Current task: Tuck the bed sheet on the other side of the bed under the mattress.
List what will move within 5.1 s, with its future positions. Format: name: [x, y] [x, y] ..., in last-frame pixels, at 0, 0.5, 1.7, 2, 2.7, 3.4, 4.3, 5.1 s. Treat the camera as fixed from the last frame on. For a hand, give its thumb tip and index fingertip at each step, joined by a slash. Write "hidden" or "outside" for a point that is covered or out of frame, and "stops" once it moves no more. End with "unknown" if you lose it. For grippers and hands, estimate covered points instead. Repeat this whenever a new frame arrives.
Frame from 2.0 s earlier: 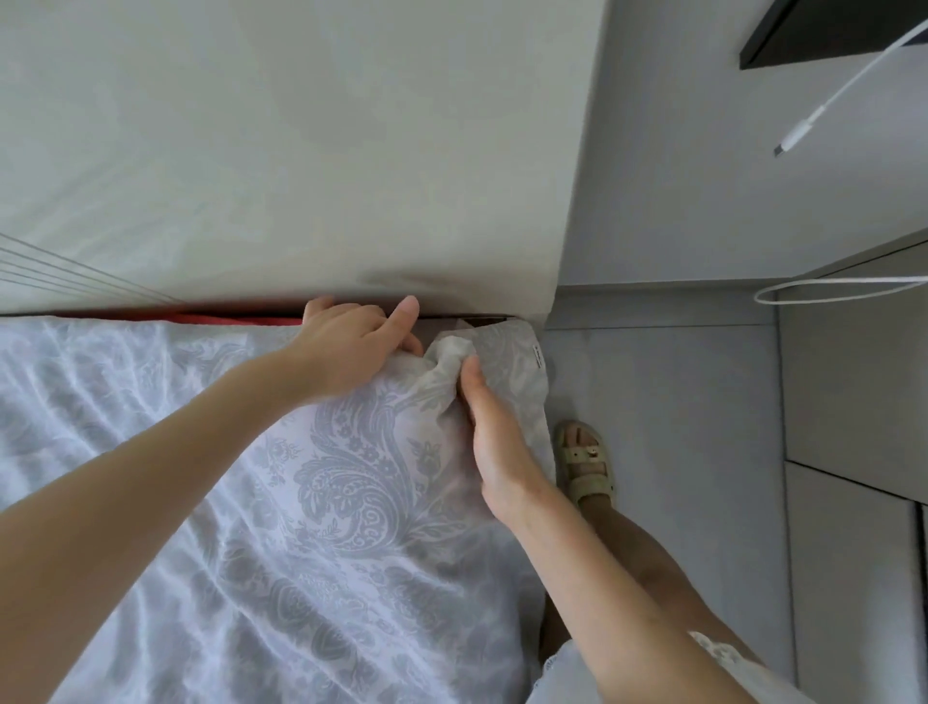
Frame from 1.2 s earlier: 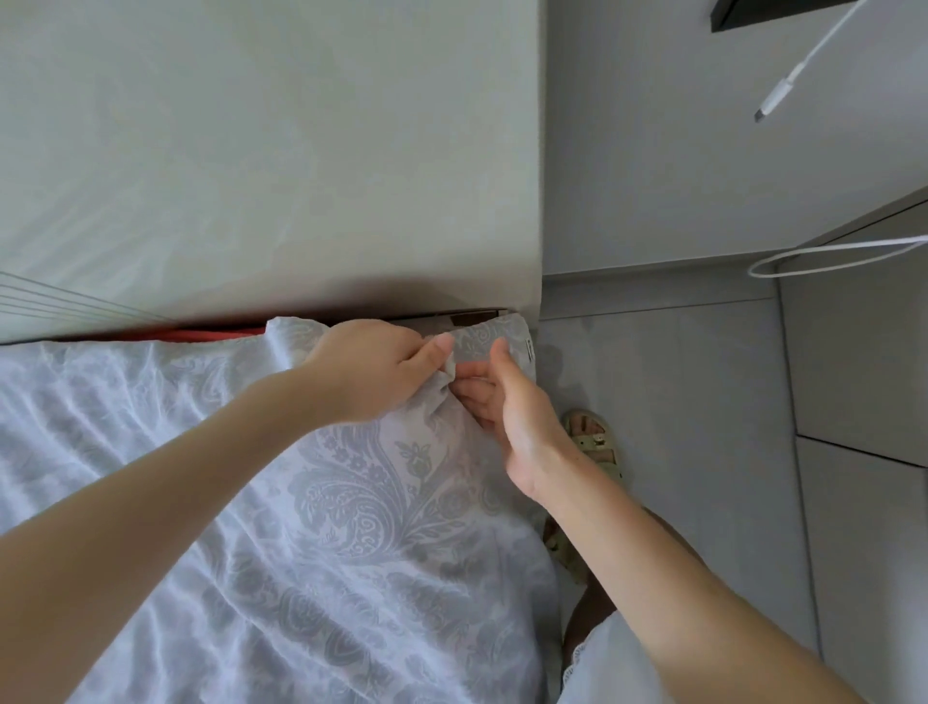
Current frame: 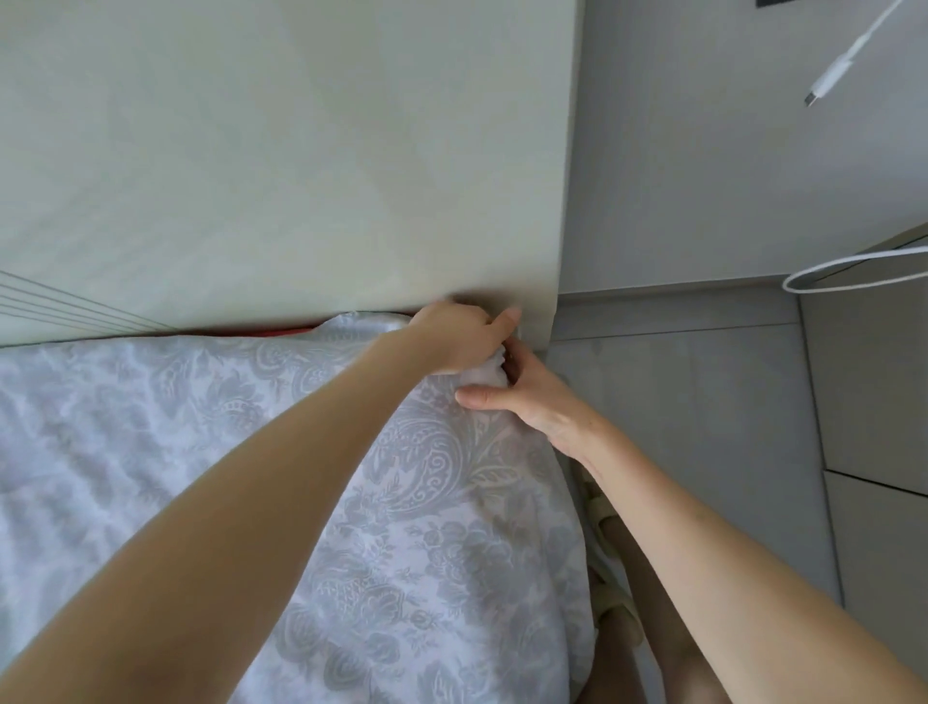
grey floral bed sheet: [377, 537] [350, 520] [421, 522] [412, 521] [414, 595] [421, 615] [405, 665] [403, 679]
left hand: [514, 302]/[489, 331] [396, 311]/[395, 345] [567, 376]/[534, 362] [576, 405]/[524, 400] [582, 485]/[544, 470] [594, 482]/[542, 472] [585, 573]/[541, 540] [588, 567]/[531, 547]
right hand: [456, 400]/[475, 338] [471, 378]/[480, 357] [546, 390]/[493, 400] [560, 426]/[497, 454] [588, 516]/[564, 509] [564, 515]/[502, 551] [599, 657]/[559, 640] [563, 630]/[505, 660]

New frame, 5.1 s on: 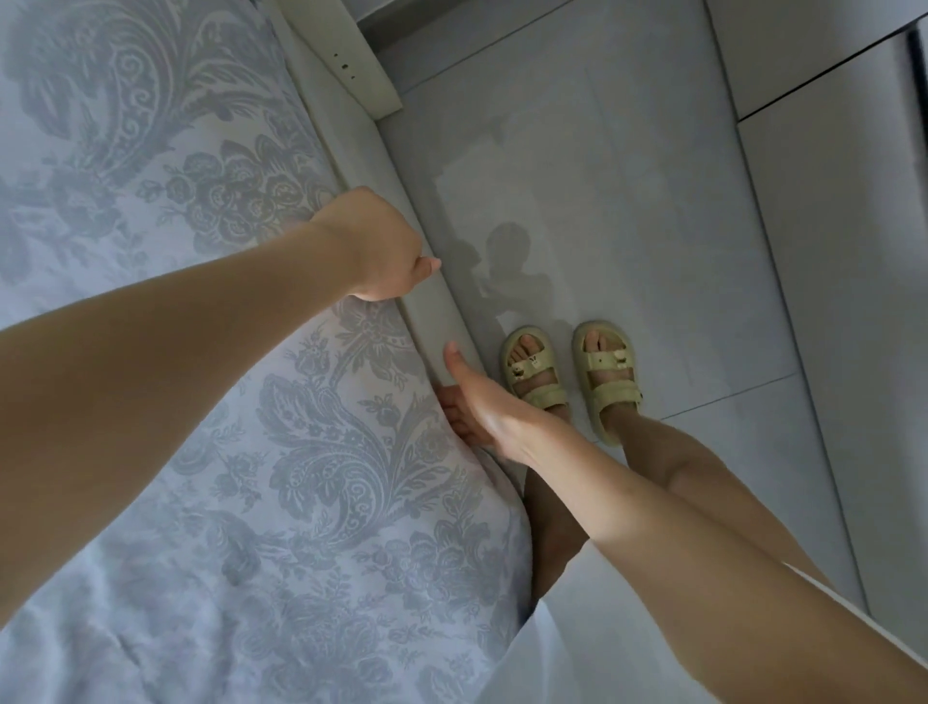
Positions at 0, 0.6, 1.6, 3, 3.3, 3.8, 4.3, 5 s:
grey floral bed sheet: [261, 450] [252, 387] [345, 610] outside [379, 691] outside outside outside
left hand: [445, 254]/[382, 270] [493, 404]/[454, 402] [491, 434]/[459, 430] [568, 554]/[514, 540] [606, 644]/[562, 630] [578, 642]/[555, 684] outside/[562, 700] outside
right hand: [447, 342]/[403, 403] [522, 419]/[485, 423] [532, 474]/[469, 528] [547, 590]/[505, 639] [644, 619]/[607, 633] [592, 694]/outside outside outside

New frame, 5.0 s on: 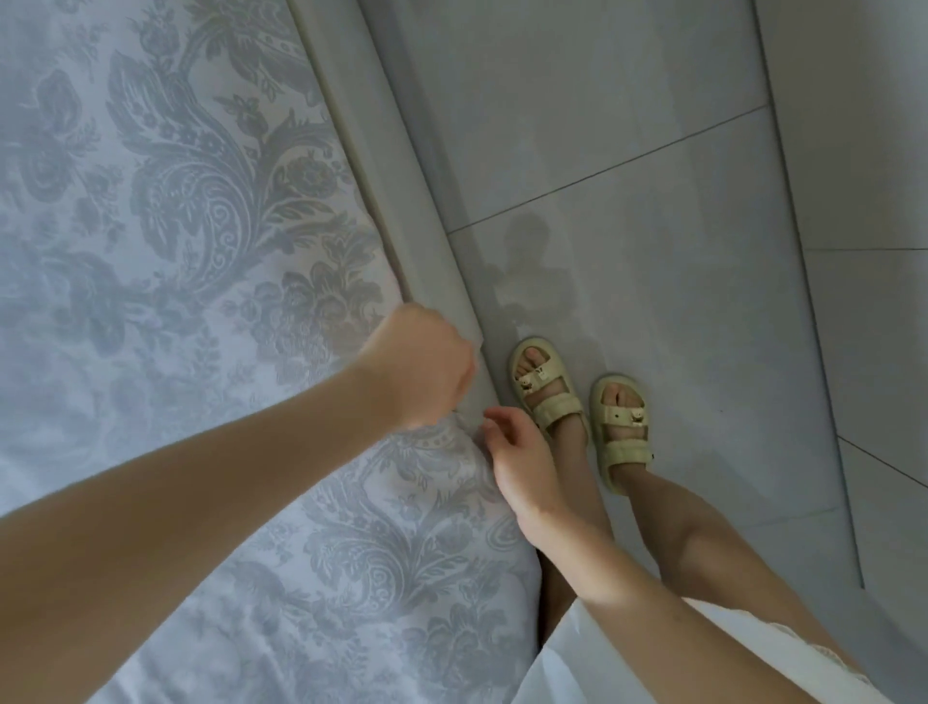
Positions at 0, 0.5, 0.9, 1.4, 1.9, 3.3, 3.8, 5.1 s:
grey floral bed sheet: [218, 348] [304, 541] [297, 542] [289, 543] [380, 702] outside outside outside
left hand: [480, 357]/[443, 365] [477, 366]/[435, 398] unknown
right hand: [487, 417]/[480, 407] [464, 416]/[407, 444] unknown

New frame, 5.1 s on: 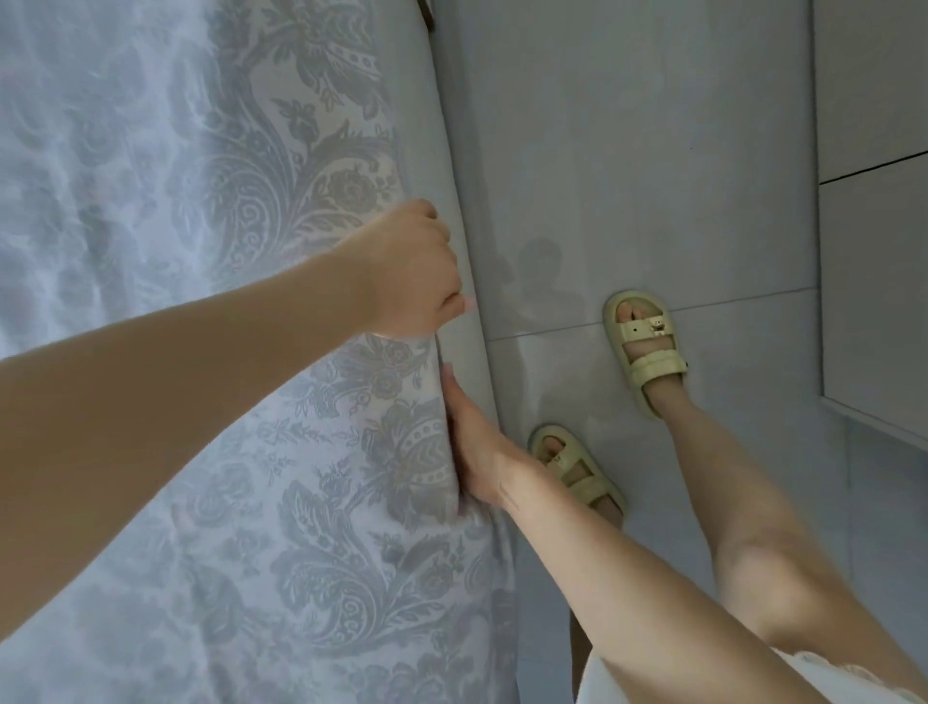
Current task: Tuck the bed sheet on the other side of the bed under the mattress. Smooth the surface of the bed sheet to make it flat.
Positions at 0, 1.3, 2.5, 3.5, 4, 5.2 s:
grey floral bed sheet: [261, 450] [299, 581] [289, 596] outside stops
left hand: [486, 292]/[435, 292] [512, 413]/[446, 416] [544, 594]/[494, 563] outside unknown
right hand: [447, 363]/[386, 393] [483, 524]/[421, 552] [537, 659]/[496, 685] outside unknown

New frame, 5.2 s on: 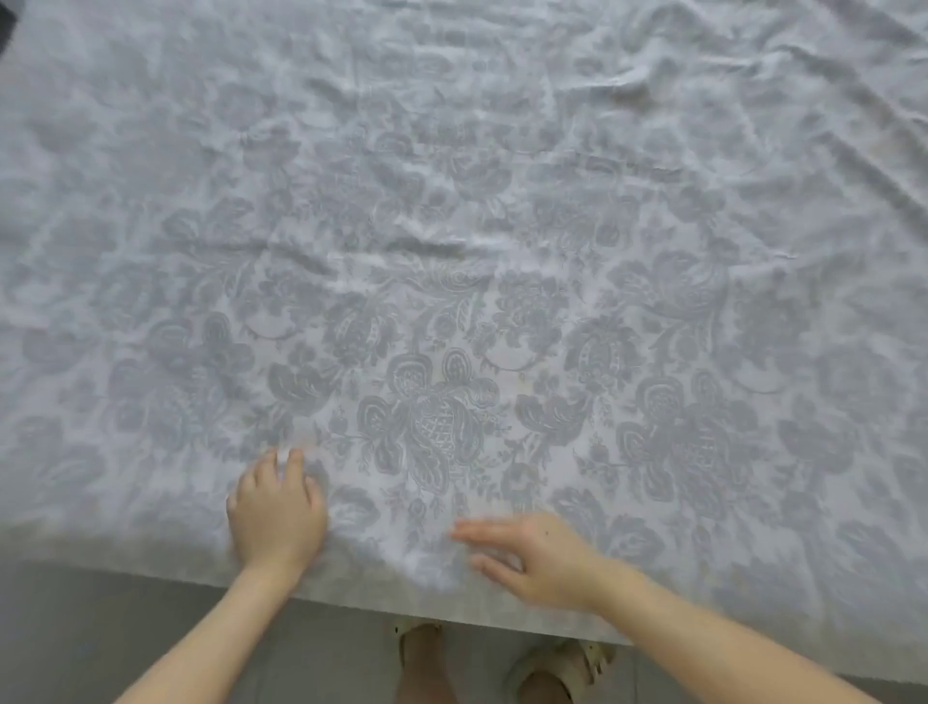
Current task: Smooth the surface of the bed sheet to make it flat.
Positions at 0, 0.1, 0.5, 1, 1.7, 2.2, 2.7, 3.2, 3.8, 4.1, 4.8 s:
grey floral bed sheet: [464, 290] [489, 296] [655, 299] [834, 283] outside [927, 172] [925, 217] outside outside outside [523, 144]
left hand: [306, 481]/[297, 462] [335, 434]/[334, 424] [566, 368]/[550, 334] [699, 261]/[672, 236] outside/[906, 192] outside outside outside outside [907, 539]/[867, 491] outside
right hand: [466, 563]/[445, 534] [481, 417]/[467, 392] [765, 436]/[760, 416] [728, 313]/[708, 284] outside outside outside outside outside outside outside

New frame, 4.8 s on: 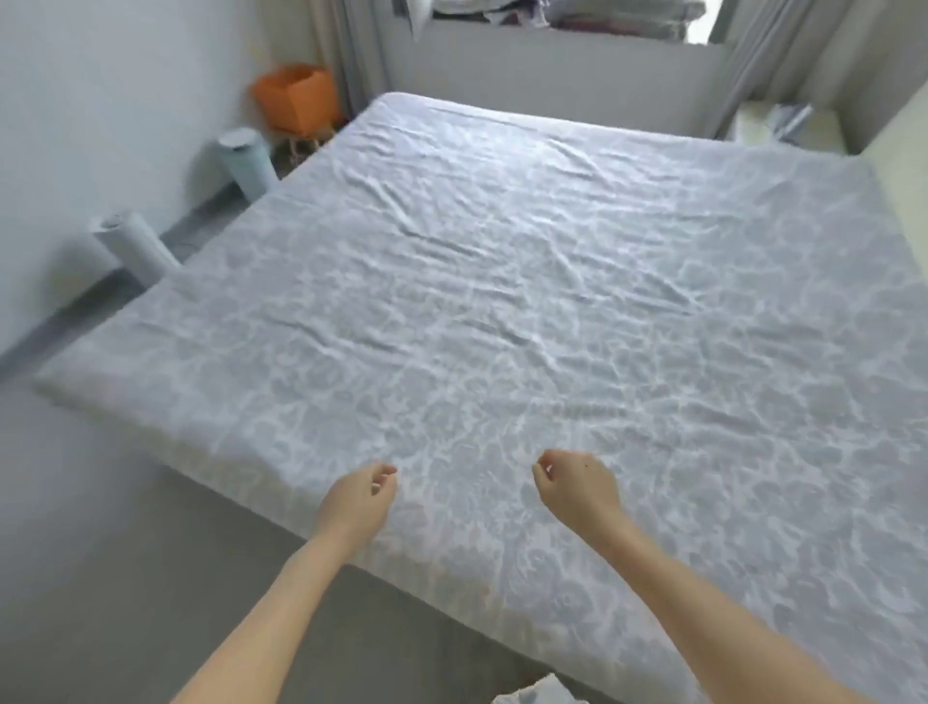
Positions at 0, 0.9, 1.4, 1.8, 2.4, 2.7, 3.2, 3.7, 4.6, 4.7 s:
grey floral bed sheet: [536, 334] [536, 334] [536, 334] [536, 334] [536, 334] [536, 334] [381, 221] [374, 215] [395, 180] [401, 174]
left hand: [392, 473]/[396, 470] outside outside outside [143, 104]/[154, 112] [267, 146]/[280, 152] [364, 207]/[379, 210] [386, 184]/[400, 184] [409, 141]/[420, 144] [409, 138]/[420, 140]
right hand: [539, 459]/[543, 478] [148, 273]/[130, 285] [71, 205]/[66, 220] [37, 209]/[48, 221] [183, 193]/[201, 206] [253, 234]/[266, 249] [299, 273]/[291, 292] [350, 199]/[365, 201] [399, 157]/[412, 163] [393, 138]/[406, 141]

